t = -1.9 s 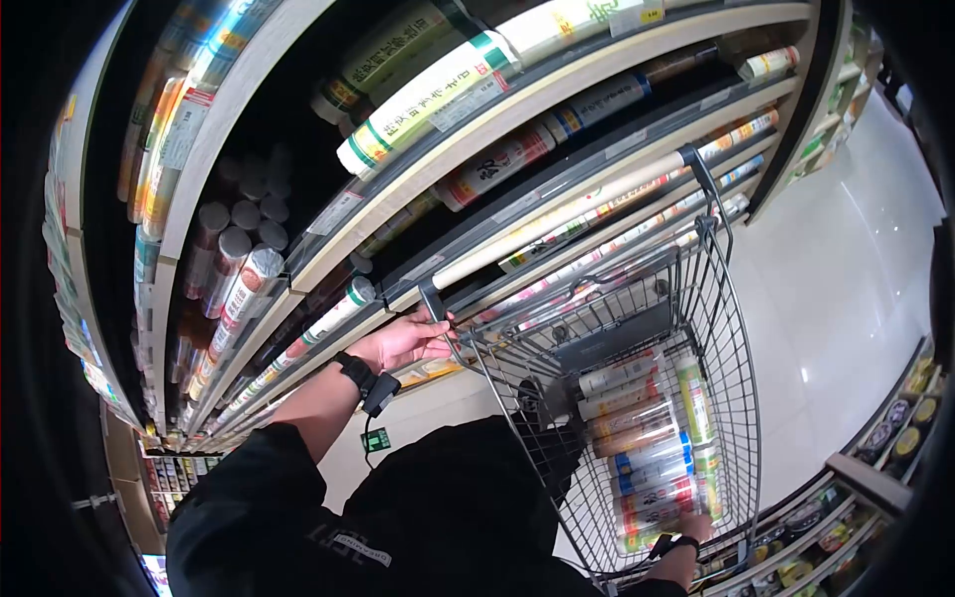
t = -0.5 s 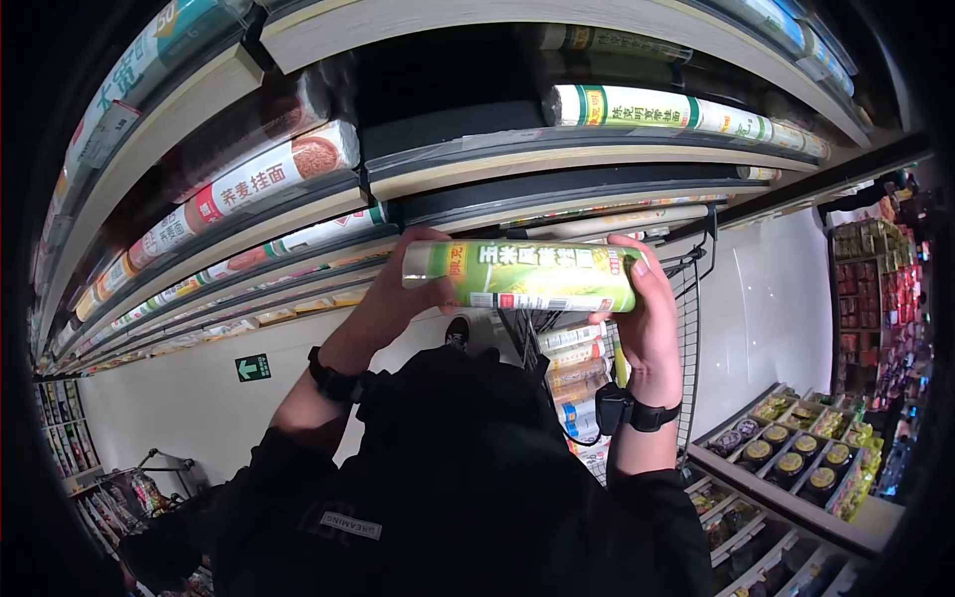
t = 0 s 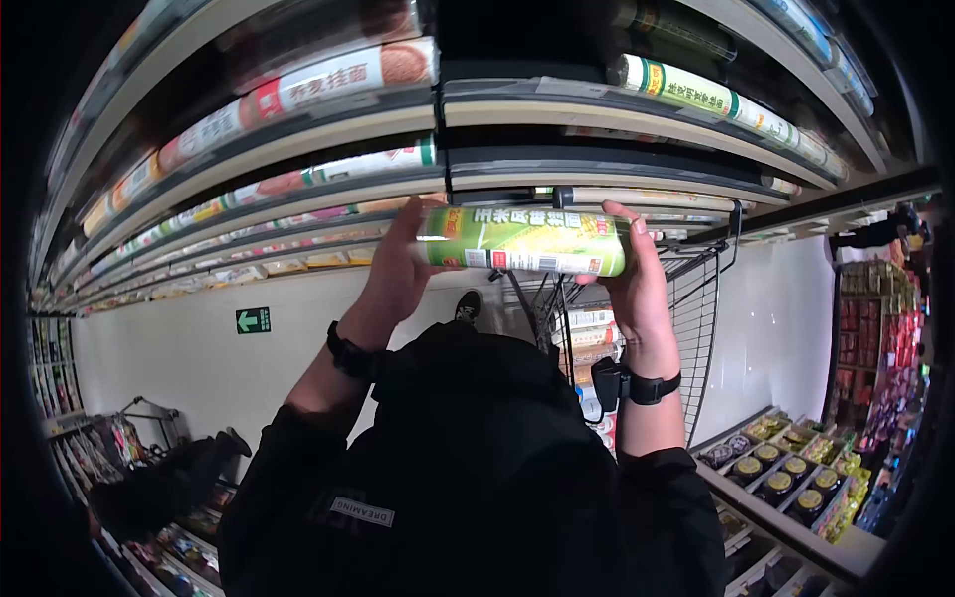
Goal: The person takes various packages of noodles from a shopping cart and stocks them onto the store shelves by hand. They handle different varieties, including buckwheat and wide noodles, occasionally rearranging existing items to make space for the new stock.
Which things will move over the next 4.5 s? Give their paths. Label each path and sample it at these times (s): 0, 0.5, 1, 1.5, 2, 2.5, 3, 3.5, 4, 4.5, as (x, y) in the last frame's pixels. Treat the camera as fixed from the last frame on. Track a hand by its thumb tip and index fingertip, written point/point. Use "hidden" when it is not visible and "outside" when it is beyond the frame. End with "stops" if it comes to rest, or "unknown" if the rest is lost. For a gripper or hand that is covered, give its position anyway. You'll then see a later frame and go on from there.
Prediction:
green corn noodle pack: (521, 240) (543, 382) (544, 445) (438, 535) (423, 537) (520, 416) (534, 302) (523, 150) (509, 149) (508, 152)
left hand: (408, 200)/(448, 201) (440, 364)/(473, 357) (435, 430)/(457, 409) (326, 546)/(328, 502) (351, 560)/(327, 528) (461, 454)/(425, 399) (476, 324)/(445, 290) (480, 167)/(459, 152) (482, 145)/(461, 124) (471, 164)/(453, 131)
right hand: (639, 219)/(605, 206) (649, 361)/(625, 342) (646, 460)/(646, 420) (535, 555)/(539, 517) (494, 547)/(510, 513) (587, 440)/(605, 399) (606, 325)/(617, 286) (574, 158)/(589, 140) (551, 135)/(553, 128) (547, 144)/(556, 146)

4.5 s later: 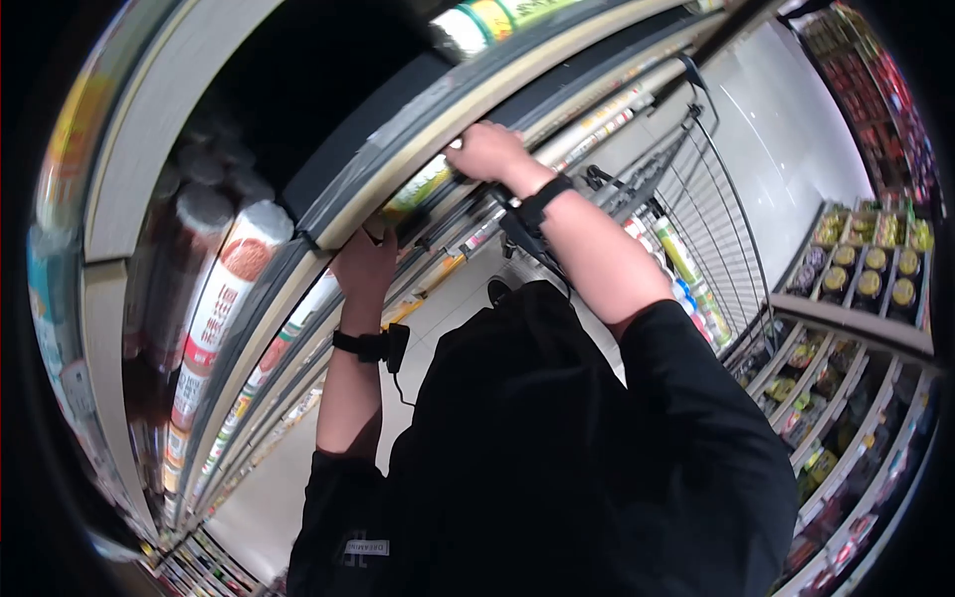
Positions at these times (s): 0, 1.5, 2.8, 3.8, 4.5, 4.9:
green corn noodle pack: (421, 187) (398, 155) (430, 176) (421, 179) stops
green corn noodle pack: hidden (709, 305) (660, 250) (415, 207) (411, 181) (409, 166)
left hand: (396, 229)/(359, 210) (413, 210)/(382, 176) (418, 226)/(393, 193) (359, 206)/(346, 198) (361, 198)/(348, 187) (368, 196)/(334, 195)
right hand: (449, 152)/(461, 140) (714, 317)/(719, 313) (692, 273)/(700, 225) (407, 159)/(408, 142) (439, 123)/(430, 101) (477, 139)/(477, 123)

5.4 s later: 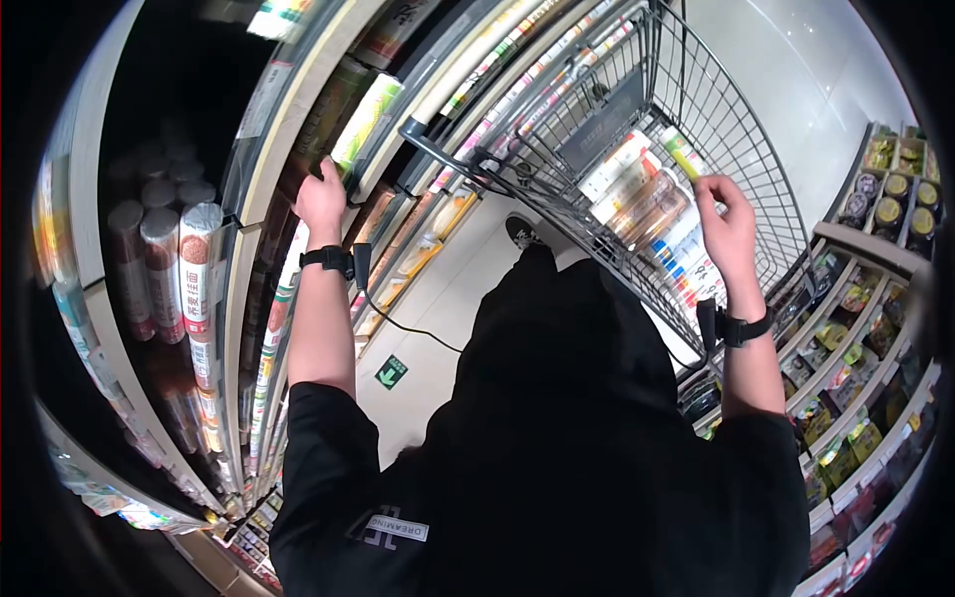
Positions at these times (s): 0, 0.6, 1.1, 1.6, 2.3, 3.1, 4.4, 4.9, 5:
green corn noodle pack: (685, 155) (685, 155) (688, 159) (680, 159) (696, 176) (416, 216) hidden hidden hidden
left hand: (329, 157)/(316, 183) (331, 162)/(308, 163) (501, 163)/(480, 137) (499, 165)/(476, 139) (498, 182)/(473, 142) (363, 266)/(333, 198) (312, 182)/(306, 175) (322, 175)/(310, 169) (316, 173)/(304, 169)
right hand: (699, 187)/(699, 184) (713, 235)/(715, 234) (707, 189)/(717, 181) (693, 188)/(709, 179) (701, 202)/(709, 201) (489, 258)/(450, 197) (338, 85)/(342, 71) (327, 81)/(324, 78) (318, 84)/(313, 84)

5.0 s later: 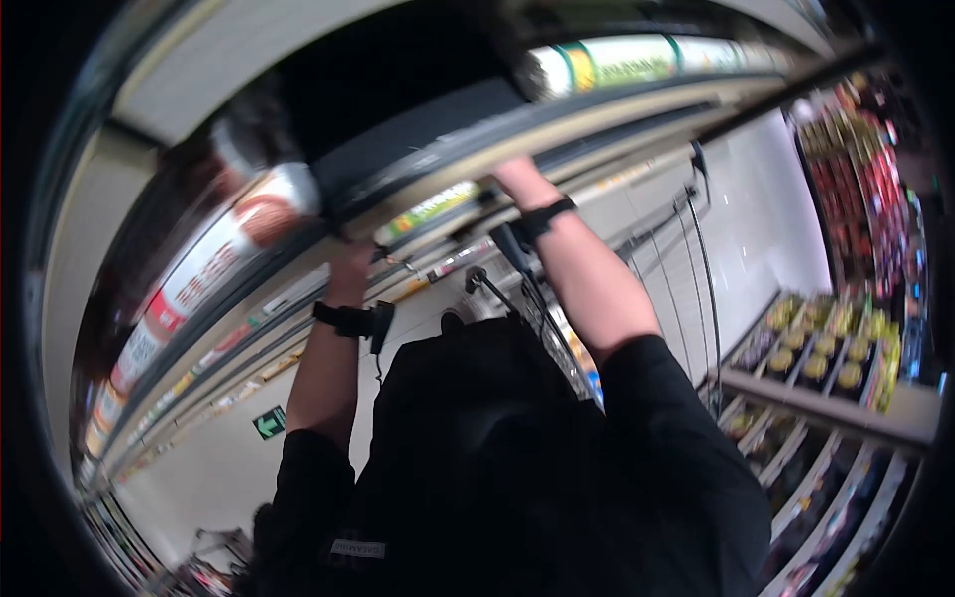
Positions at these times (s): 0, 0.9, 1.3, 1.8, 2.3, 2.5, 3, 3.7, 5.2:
red and white noodle pack: (644, 408) (644, 408) (644, 408) (638, 410) (695, 406) (706, 392) (670, 366) (657, 362) (497, 443)
red and white noodle pack: (634, 396) (634, 396) (634, 396) (634, 396) (634, 396) (634, 396) (628, 395) (646, 404) (665, 392)
left hand: (363, 205)/(347, 190) (507, 265)/(507, 248) (582, 290)/(582, 258) (575, 282)/(577, 257) (663, 404)/(665, 377) (675, 418)/(671, 383) (644, 400)/(640, 370) (626, 400)/(616, 369) (488, 486)/(473, 416)
right hand: (458, 130)/(449, 124) (630, 385)/(618, 378) (637, 421)/(635, 431) (617, 406)/(616, 411) (675, 410)/(666, 400) (686, 400)/(676, 387) (626, 394)/(621, 398) (648, 402)/(645, 397) (699, 385)/(667, 361)

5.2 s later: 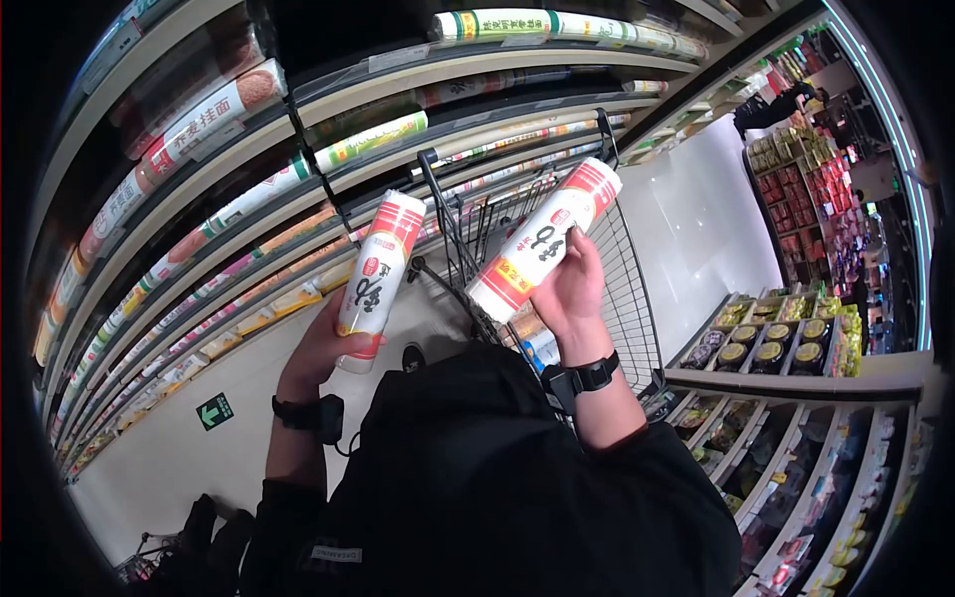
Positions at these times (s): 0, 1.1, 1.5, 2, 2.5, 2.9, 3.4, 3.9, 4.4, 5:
red and white noodle pack: (379, 279) (439, 229) (425, 211) (420, 199) (407, 223) (441, 185) (506, 123) (498, 89) (446, 84) (439, 85)
red and white noodle pack: (545, 239) (477, 104) (460, 111) (464, 114) (459, 117) (459, 114) (453, 108) stops
left hand: (371, 340)/(370, 286) (465, 274)/(429, 250) (449, 250)/(421, 231) (436, 237)/(417, 217) (430, 258)/(406, 244) (456, 222)/(431, 200) (502, 157)/(481, 134) (474, 119)/(456, 92) (442, 88)/(437, 62) (414, 88)/(415, 67)
right hand: (578, 229)/(543, 213) (491, 83)/(485, 92) (477, 85)/(467, 94) (480, 94)/(482, 86) (477, 105)/(486, 98) (481, 101)/(492, 93) (531, 85)/(515, 92) (530, 69)/(524, 73) (464, 57)/(471, 47) (479, 62)/(488, 60)

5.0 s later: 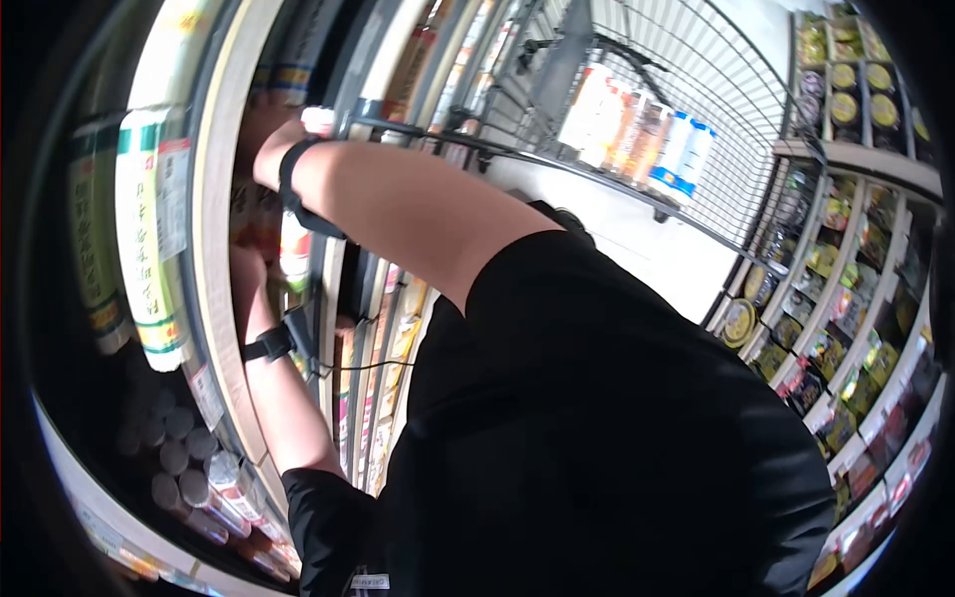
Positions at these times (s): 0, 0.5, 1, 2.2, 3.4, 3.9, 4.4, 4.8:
red and white noodle pack: (257, 209) (254, 181) (254, 181) (254, 181) (254, 181) (254, 181) (254, 181) hidden
blue and white noodle pack: (692, 163) (692, 163) (693, 162) (705, 137) (648, 146) (673, 127) (596, 163) (443, 302)
blue and white noodle pack: (671, 152) (671, 152) (671, 152) hidden (672, 149) (702, 128) (738, 57) (646, 41)
left hand: (253, 230)/(226, 219) (331, 199)/(300, 167) (572, 162)/(582, 145) (707, 157)/(683, 122) (688, 179)/(641, 151) (718, 187)/(669, 146) (665, 300)/(577, 199) (514, 439)/(433, 338)
right hand: (244, 137)/(250, 112) (600, 222)/(578, 211) (698, 164)/(697, 174) (712, 128)/(697, 129) (659, 153)/(664, 160) (694, 123)/(682, 132) (747, 45)/(696, 41) (653, 14)/(564, 18)

